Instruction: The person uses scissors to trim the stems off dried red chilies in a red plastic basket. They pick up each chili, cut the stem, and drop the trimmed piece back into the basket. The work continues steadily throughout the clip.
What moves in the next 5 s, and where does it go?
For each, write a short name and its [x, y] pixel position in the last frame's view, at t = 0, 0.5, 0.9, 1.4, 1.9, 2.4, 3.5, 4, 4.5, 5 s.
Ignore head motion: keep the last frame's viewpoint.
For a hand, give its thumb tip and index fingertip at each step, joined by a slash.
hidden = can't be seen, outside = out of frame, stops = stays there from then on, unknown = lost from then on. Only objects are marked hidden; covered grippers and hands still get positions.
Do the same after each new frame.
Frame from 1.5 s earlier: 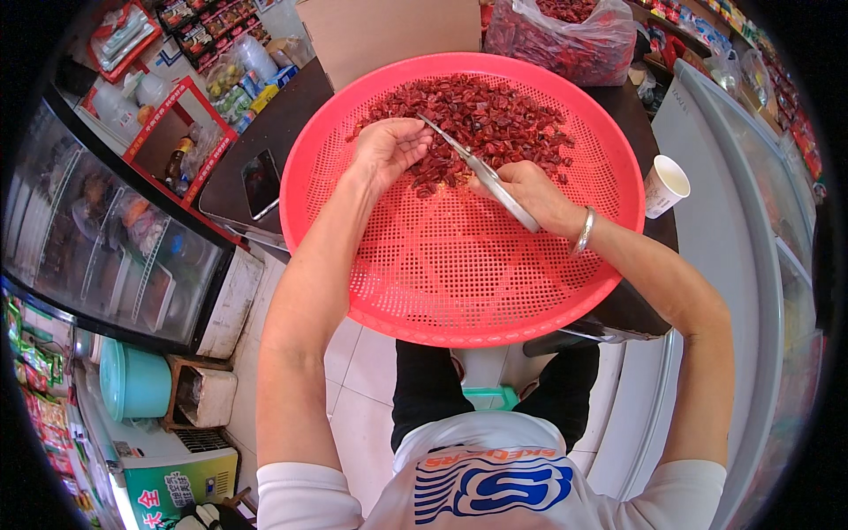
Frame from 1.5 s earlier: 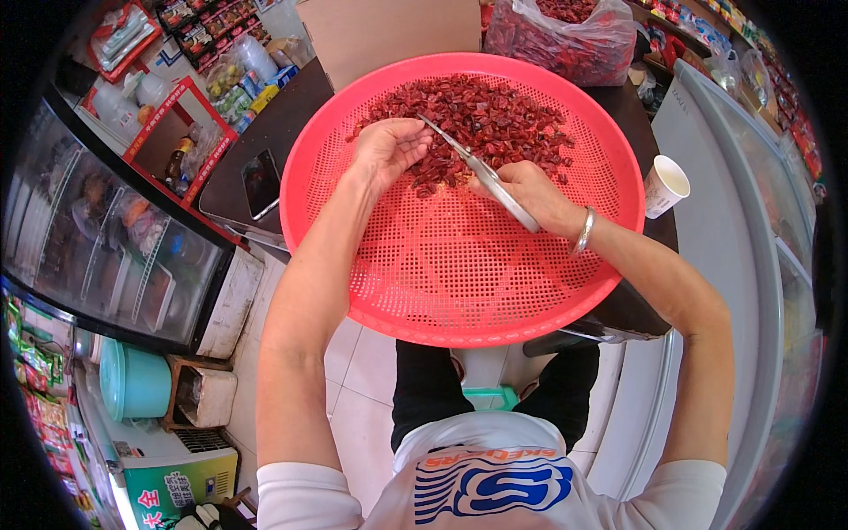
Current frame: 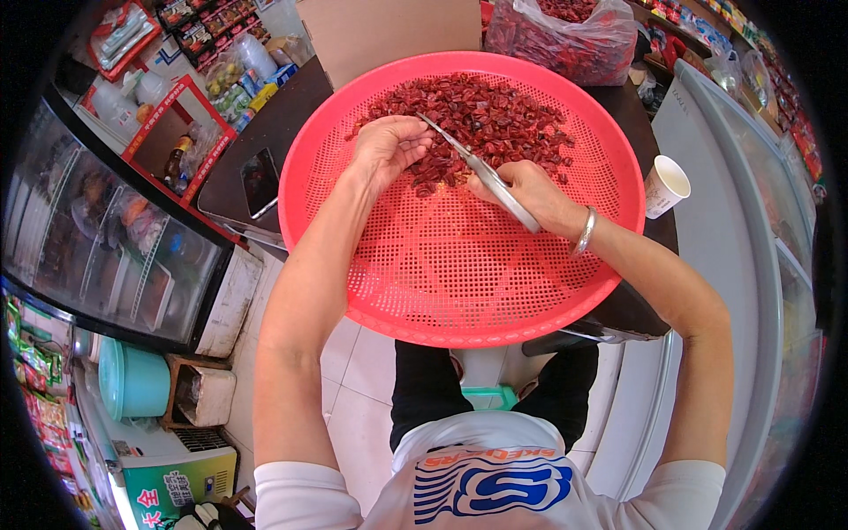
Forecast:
silver metal scissors: [480, 168] [480, 170] [482, 173] [482, 176] [488, 168] [478, 170] [472, 176] [479, 166] [491, 153] [485, 152]
small bunch of dried red chilies: hidden hidden hidden hidden hidden [338, 223] [328, 201] [398, 123] [418, 114] [418, 112]
left hand: [420, 123]/[421, 121] [422, 125]/[423, 124] [422, 128]/[423, 127] [422, 133]/[425, 133] [392, 113]/[395, 116] [384, 140]/[383, 141] [332, 199]/[336, 188] [393, 116]/[396, 109] [406, 114]/[406, 110] [411, 115]/[411, 111]
right hand: [467, 184]/[506, 209] [470, 187]/[506, 210] [469, 185]/[511, 216] [470, 189]/[508, 215] [473, 179]/[509, 208] [468, 183]/[508, 202] [463, 193]/[505, 203] [466, 180]/[500, 203] [480, 156]/[506, 189] [478, 155]/[501, 190]

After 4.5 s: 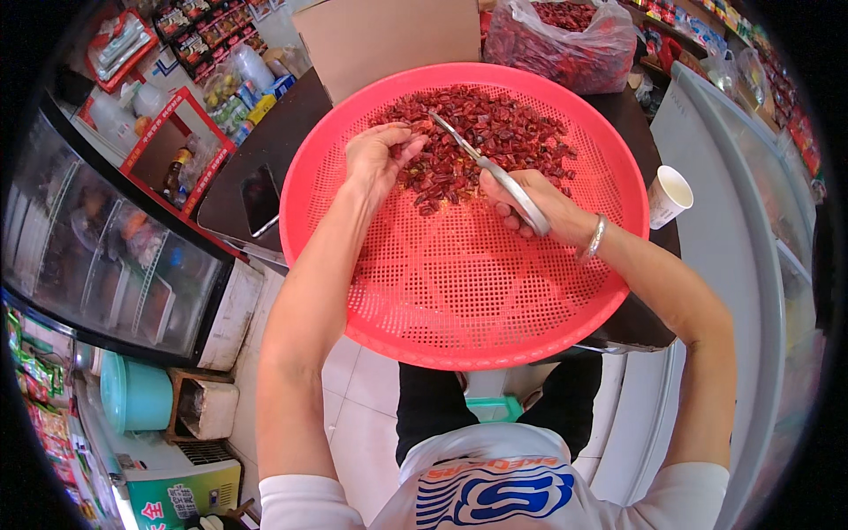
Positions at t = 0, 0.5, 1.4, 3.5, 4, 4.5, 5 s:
small bunch of dried red chilies: [417, 129] [417, 127] [413, 148] [408, 136] [410, 133] [418, 138] [423, 143]
left hand: [405, 129]/[406, 125] [411, 130]/[410, 126] [415, 137]/[413, 131] [394, 134]/[397, 126] [401, 133]/[396, 126] [416, 138]/[412, 130] [419, 143]/[416, 136]

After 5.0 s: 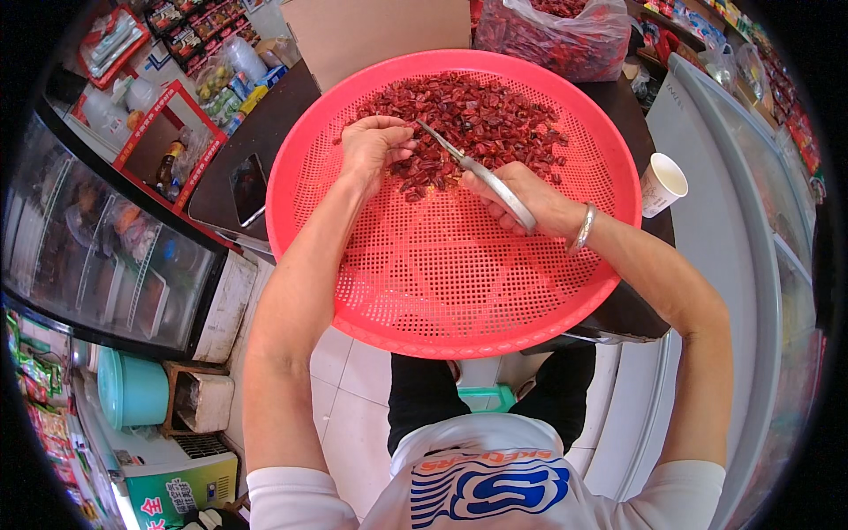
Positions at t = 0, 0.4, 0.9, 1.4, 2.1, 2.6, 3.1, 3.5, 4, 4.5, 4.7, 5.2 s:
left hand: [408, 129]/[405, 123] [412, 132]/[410, 125] [413, 129]/[413, 126] [404, 129]/[408, 128] [400, 121]/[403, 120] [406, 124]/[409, 123] [406, 126]/[409, 126] [406, 128]/[408, 127] [413, 130]/[414, 129] [412, 132]/[411, 132] [406, 122]/[405, 127] [384, 110]/[388, 116]

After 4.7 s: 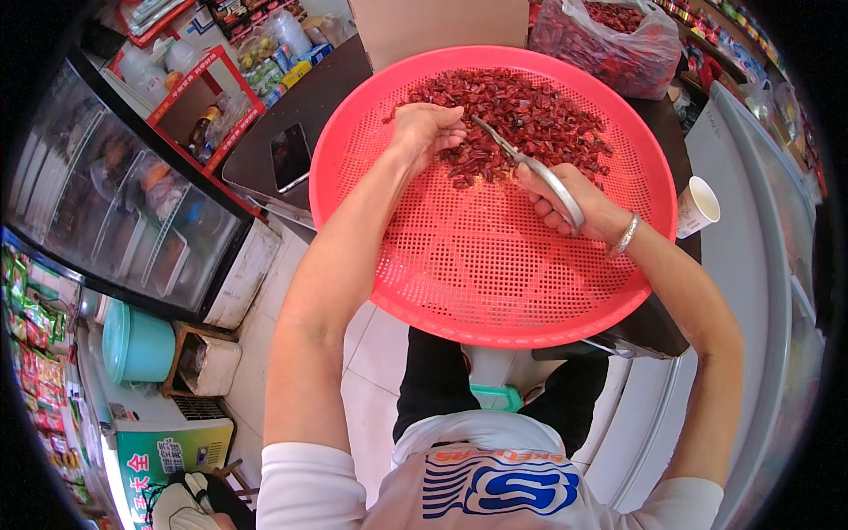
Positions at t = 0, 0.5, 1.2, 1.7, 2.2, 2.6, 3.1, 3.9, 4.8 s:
silver metal scissors: [527, 162] [520, 169] [510, 187] [508, 188] [503, 191] [502, 193] [503, 191] [515, 176] [534, 150]
small bunch of dried red chilies: hidden hidden [379, 227] [379, 227] [383, 216] [390, 211] [425, 189] [424, 151] [462, 105]
left hand: [458, 110]/[456, 115] [438, 95]/[440, 103] [458, 126]/[455, 128] [398, 201]/[394, 186] [368, 235]/[387, 201] [377, 224]/[386, 205] [427, 206]/[418, 181] [421, 143]/[421, 139] [450, 105]/[447, 100]
right hand: [519, 166]/[539, 199] [513, 183]/[534, 205] [515, 205]/[536, 205] [512, 204]/[533, 202] [508, 212]/[525, 203] [503, 216]/[525, 205] [507, 215]/[526, 204] [506, 190]/[537, 201] [529, 153]/[541, 192]

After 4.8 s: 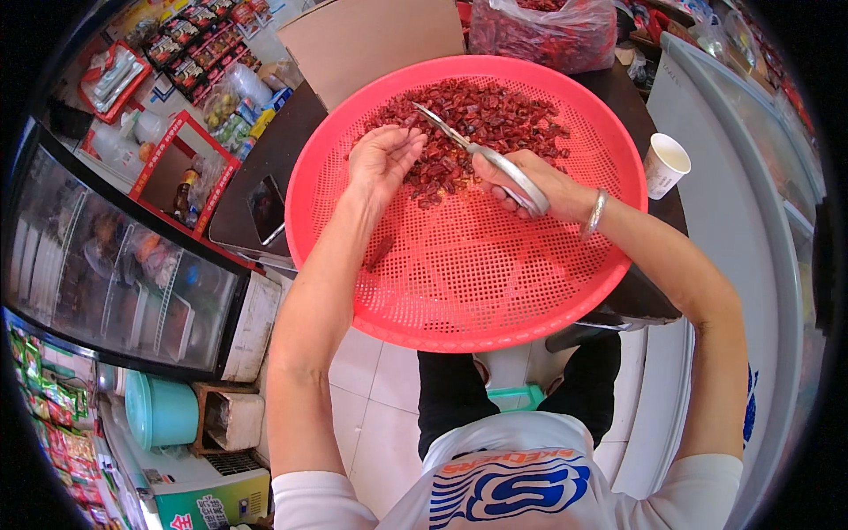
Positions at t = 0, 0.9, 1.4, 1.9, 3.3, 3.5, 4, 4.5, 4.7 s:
silver metal scissors: [484, 154] [478, 162] [480, 169] [455, 157] [468, 169] [465, 167] [468, 172] [467, 159] [463, 164]
small bunch of dried red chilies: [409, 127] [417, 130] [421, 136] [396, 132] [406, 151] [409, 154] [412, 160] [391, 138] [395, 137]
left hand: [401, 129]/[398, 124] [410, 133]/[408, 124] [412, 138]/[414, 132] [389, 132]/[394, 128] [397, 148]/[400, 148] [403, 148]/[405, 147] [401, 152]/[405, 153] [380, 138]/[385, 136] [385, 135]/[390, 136]
right hand: [479, 158]/[501, 191] [468, 170]/[495, 206] [466, 181]/[499, 212] [443, 162]/[483, 193] [453, 174]/[498, 204] [451, 172]/[497, 204] [451, 177]/[495, 207] [457, 163]/[496, 197] [454, 171]/[488, 202]

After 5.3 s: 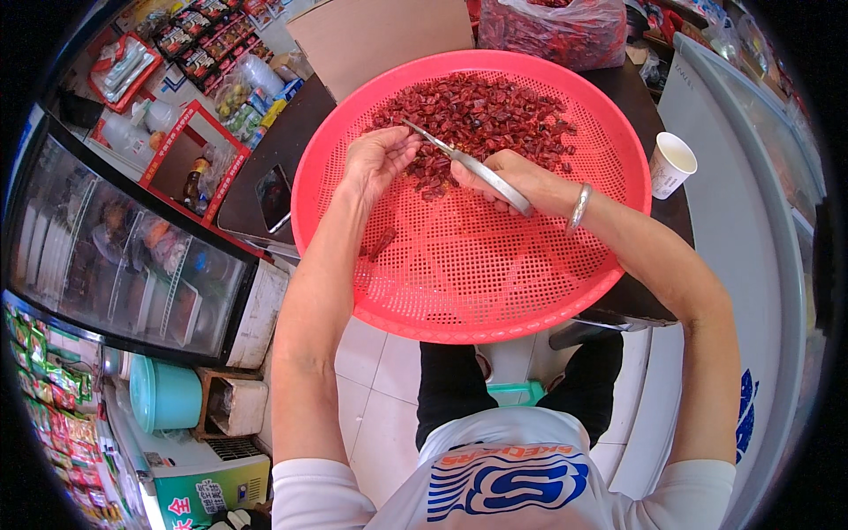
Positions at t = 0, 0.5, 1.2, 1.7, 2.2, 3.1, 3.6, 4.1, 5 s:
silver metal scissors: [465, 160] [466, 167] [465, 169] [477, 178] [476, 174] [477, 154] [475, 154] [476, 156] [478, 162]
long dried red chili: [382, 244] [382, 244] [382, 244] [382, 244] [382, 244] [400, 131] [409, 125] [414, 125] [417, 137]
left hand: [401, 128]/[407, 129] [403, 130]/[408, 131] [409, 137]/[414, 138] [401, 138]/[403, 140] [398, 221]/[388, 209] [395, 126]/[395, 120] [401, 126]/[403, 123] [405, 126]/[408, 124] [407, 133]/[412, 135]
right hand: [452, 166]/[498, 197] [451, 173]/[497, 203] [448, 178]/[496, 205] [459, 189]/[509, 207] [466, 193]/[513, 201] [465, 161]/[497, 188] [465, 160]/[497, 193] [464, 163]/[497, 196] [465, 167]/[500, 200]

